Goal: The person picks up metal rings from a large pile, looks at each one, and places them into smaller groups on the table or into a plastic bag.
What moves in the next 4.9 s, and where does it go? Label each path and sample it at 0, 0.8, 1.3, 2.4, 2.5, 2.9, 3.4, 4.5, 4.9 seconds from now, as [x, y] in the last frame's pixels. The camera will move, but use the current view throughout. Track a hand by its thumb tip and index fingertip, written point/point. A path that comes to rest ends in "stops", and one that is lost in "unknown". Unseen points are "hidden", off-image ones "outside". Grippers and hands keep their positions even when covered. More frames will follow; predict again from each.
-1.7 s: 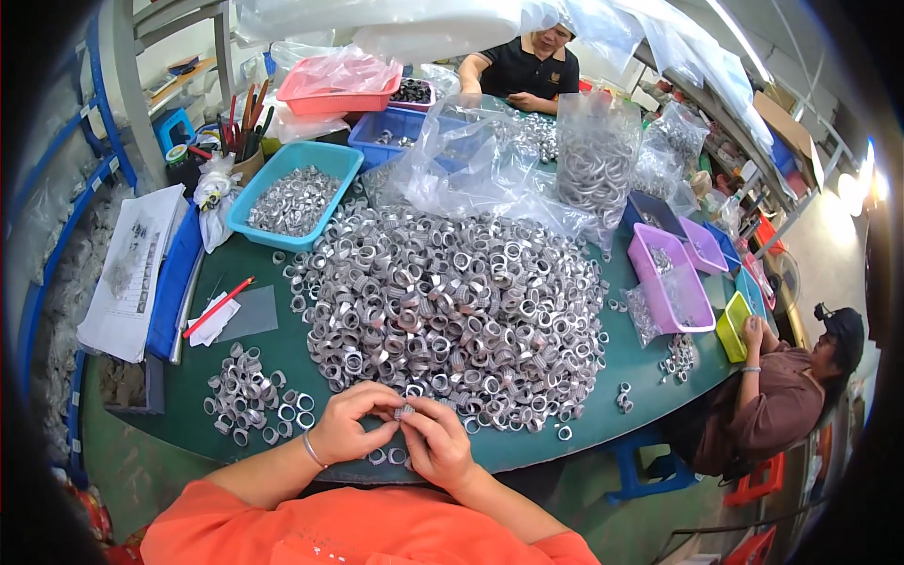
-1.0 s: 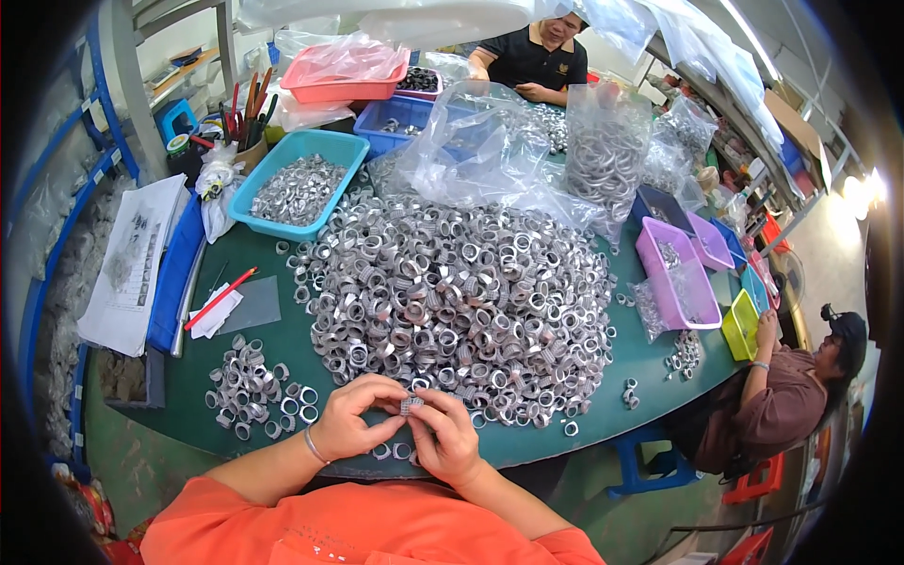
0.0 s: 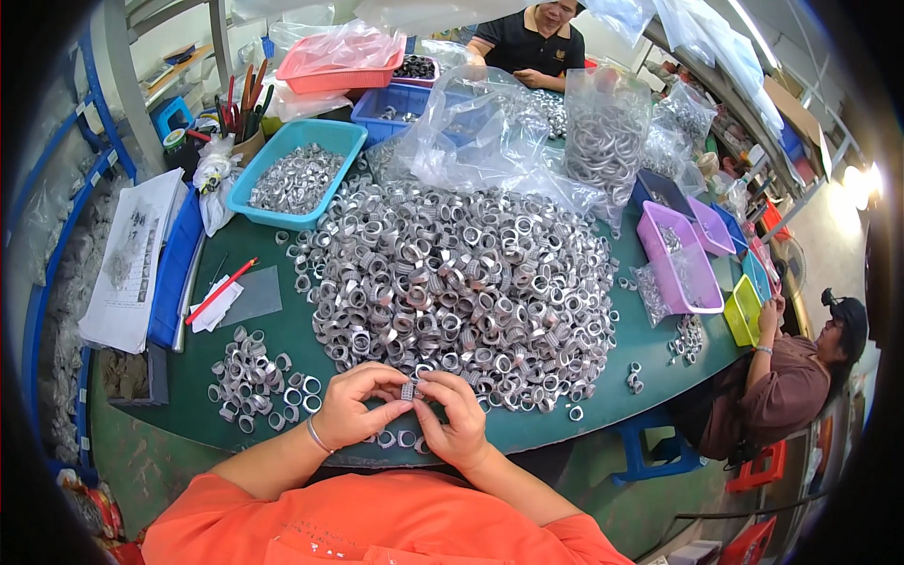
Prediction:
studded silver ring: [407, 393] [415, 388] [418, 391] [371, 433] hidden hidden hidden hidden hidden
studded silver ring: [417, 388] [427, 383] [430, 387] [435, 423] [436, 423] [438, 422] [440, 422] hidden hidden
studded silver ring: hidden hidden hidden hidden hidden hidden [462, 396] [438, 418] [437, 421]
left hand: [405, 406]/[405, 381] [409, 401]/[412, 374] [410, 407]/[411, 379] [366, 432]/[368, 418] [374, 434]/[376, 405] [396, 445]/[397, 429] [409, 446]/[406, 431] [401, 417]/[409, 391] [400, 430]/[405, 405]
right hand: [416, 401]/[422, 382] [422, 398]/[444, 368] [423, 401]/[447, 372] [430, 403]/[433, 395] [429, 397]/[435, 397] [431, 402]/[434, 401] [468, 397]/[468, 398] [439, 429]/[461, 413] [435, 432]/[451, 414]

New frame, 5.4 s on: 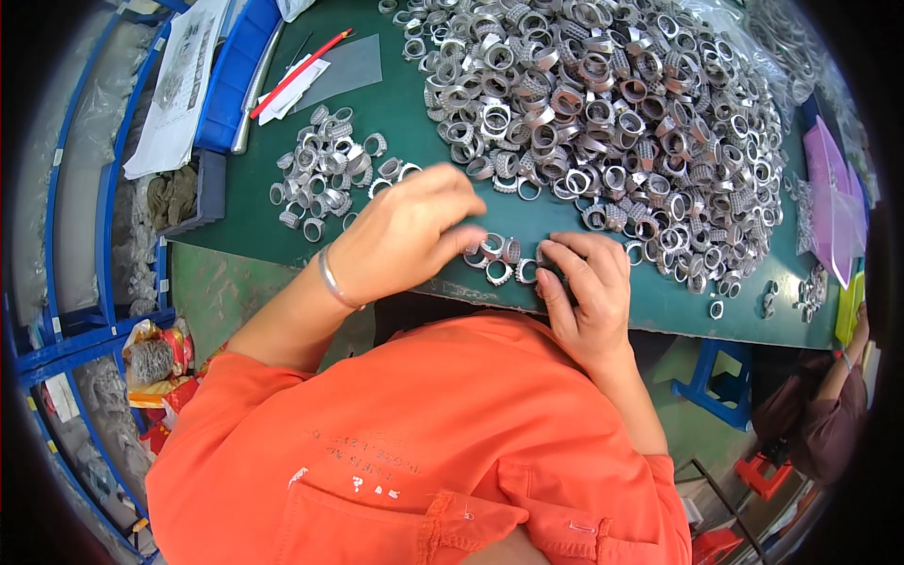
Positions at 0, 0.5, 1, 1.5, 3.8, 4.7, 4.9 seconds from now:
studded silver ring: [480, 168] [477, 164] [494, 207] [432, 232] hidden hidden hidden
studded silver ring: hidden hidden hidden hidden hidden [461, 169] [508, 190]
left hand: [471, 234]/[477, 209] [473, 175]/[467, 165] [481, 228]/[476, 218] [427, 237]/[438, 211] [473, 232]/[465, 149] [461, 183]/[465, 172] [492, 189]/[504, 176]
right hand: [543, 272]/[549, 247] [549, 266]/[557, 249] [554, 266]/[560, 254] [556, 263]/[561, 254] [560, 262]/[564, 254] stops

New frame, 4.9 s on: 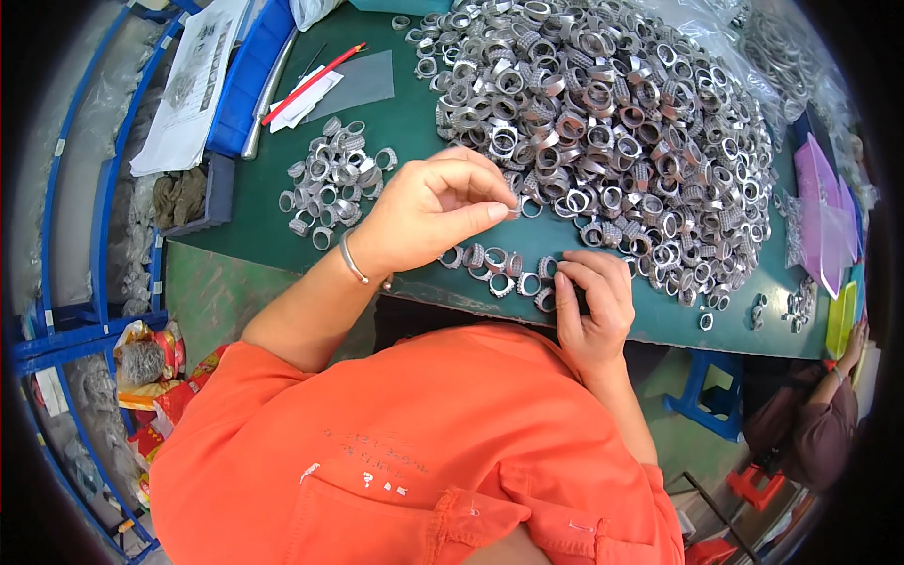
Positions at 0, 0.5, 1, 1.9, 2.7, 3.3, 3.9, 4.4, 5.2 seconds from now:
studded silver ring: [513, 210] [537, 220] [547, 237] [529, 285] hidden hidden hidden hidden hidden
studded silver ring: hidden [568, 213] [574, 241] [545, 284] hidden hidden hidden hidden hidden
studded silver ring: hidden hidden hidden hidden [615, 269] [609, 297] [742, 342] hidden hidden
studded silver ring: [705, 321] [705, 321] [705, 321] [705, 321] [705, 321] [705, 321] [705, 321] [704, 321] [680, 349]
left hand: [499, 208]/[509, 197] [515, 232]/[514, 227] [525, 251]/[528, 234] [523, 281]/[545, 266] [521, 312]/[564, 273] [519, 308]/[565, 268] [512, 304]/[559, 265] [508, 305]/[553, 263] [509, 306]/[551, 263]
right hand: [561, 275]/[565, 265] [570, 217]/[579, 206] [563, 259]/[594, 244] [545, 294]/[556, 277] [602, 285]/[614, 279] [595, 313]/[642, 297] [738, 341]/[749, 340] [701, 321]/[706, 327] [677, 348]/[714, 353]

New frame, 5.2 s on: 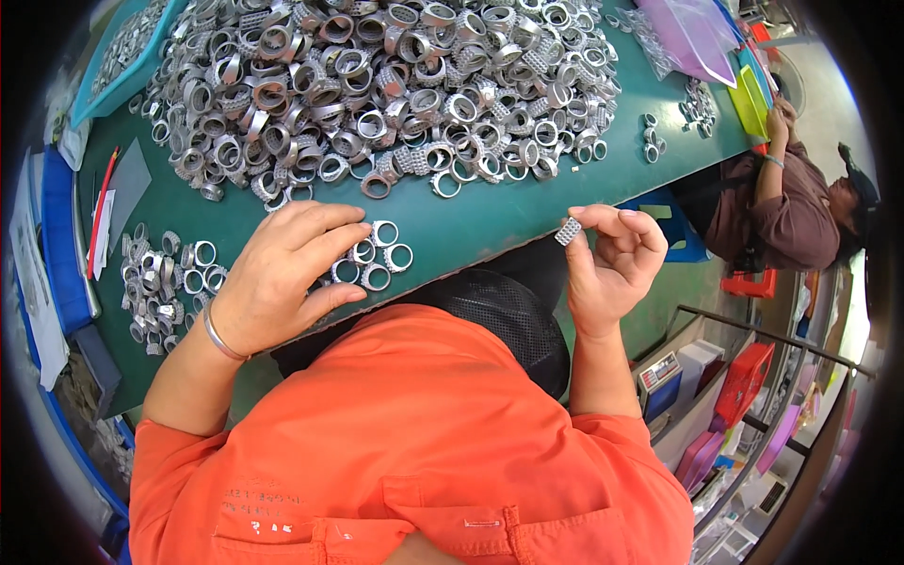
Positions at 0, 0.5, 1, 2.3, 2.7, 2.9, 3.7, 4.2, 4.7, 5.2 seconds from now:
studded silver ring: [568, 232] [416, 236] stops
studded silver ring: [445, 184] [445, 184] [451, 226] [454, 232] [430, 229] stops
studded silver ring: hidden hidden [460, 174] [460, 174] [460, 174] [463, 189] [475, 223] [457, 231] stops
studded silver ring: hidden hidden hidden hidden hidden hidden hidden hidden [474, 194] [480, 221]
right hand: [570, 229]/[617, 212] [454, 217]/[454, 200] [464, 246]/[473, 231] [466, 248]/[476, 217] [457, 216]/[465, 198] [459, 206]/[471, 192] [484, 241]/[507, 220] [486, 199]/[500, 194] [489, 190]/[496, 179] [488, 216]/[507, 208]

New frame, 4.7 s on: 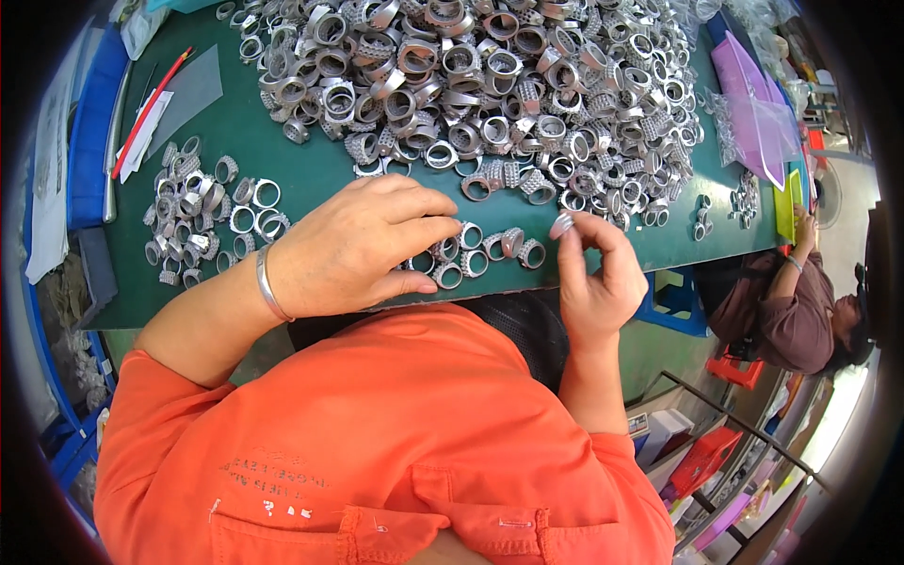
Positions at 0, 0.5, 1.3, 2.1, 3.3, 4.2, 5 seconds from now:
studded silver ring: [561, 226] [557, 251] hidden [540, 234] stops
studded silver ring: [541, 192] [541, 192] [546, 194] [565, 240] hidden [557, 244] [557, 244]
studded silver ring: hidden hidden hidden [530, 181] [533, 183] [710, 236] [705, 187]
right hand: [567, 225]/[580, 218] [558, 247]/[581, 246] [542, 206]/[551, 204] [548, 259]/[592, 236] [548, 192]/[546, 172] [710, 237]/[715, 234] [696, 185]/[705, 182]

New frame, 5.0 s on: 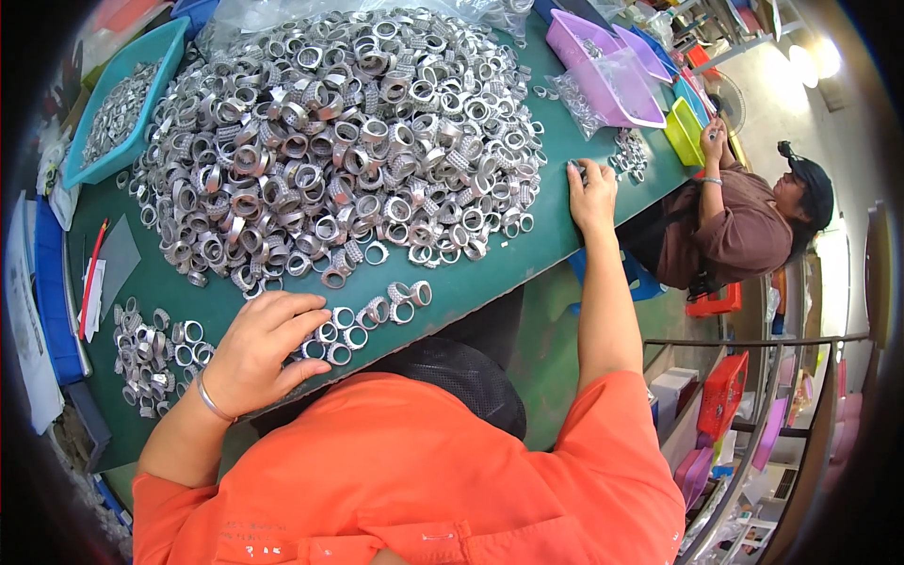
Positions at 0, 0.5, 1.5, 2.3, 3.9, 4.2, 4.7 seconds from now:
studded silver ring: [576, 167] [580, 193] [580, 193] hidden hidden hidden hidden
studded silver ring: hidden [534, 224] [400, 287] hidden hidden hidden hidden
small bunch of silver rings: [353, 325] [353, 325] [353, 325] [244, 367] hidden hidden hidden
studded silver ring: hidden hidden hidden hidden hidden [237, 301] [267, 328]
studded silver ring: hidden hidden hidden hidden [259, 288] [264, 291] [280, 311]
left hand: [320, 371]/[324, 317] [320, 372]/[325, 316] [326, 371]/[328, 320] [241, 418]/[142, 336] [215, 321]/[192, 288] [243, 310]/[226, 299] [277, 350]/[233, 292]
right hand: [569, 169]/[578, 161] [534, 225]/[541, 221] [413, 309]/[404, 293] [279, 395]/[230, 343] [275, 291]/[246, 274] [282, 286]/[260, 273] [280, 302]/[272, 280]

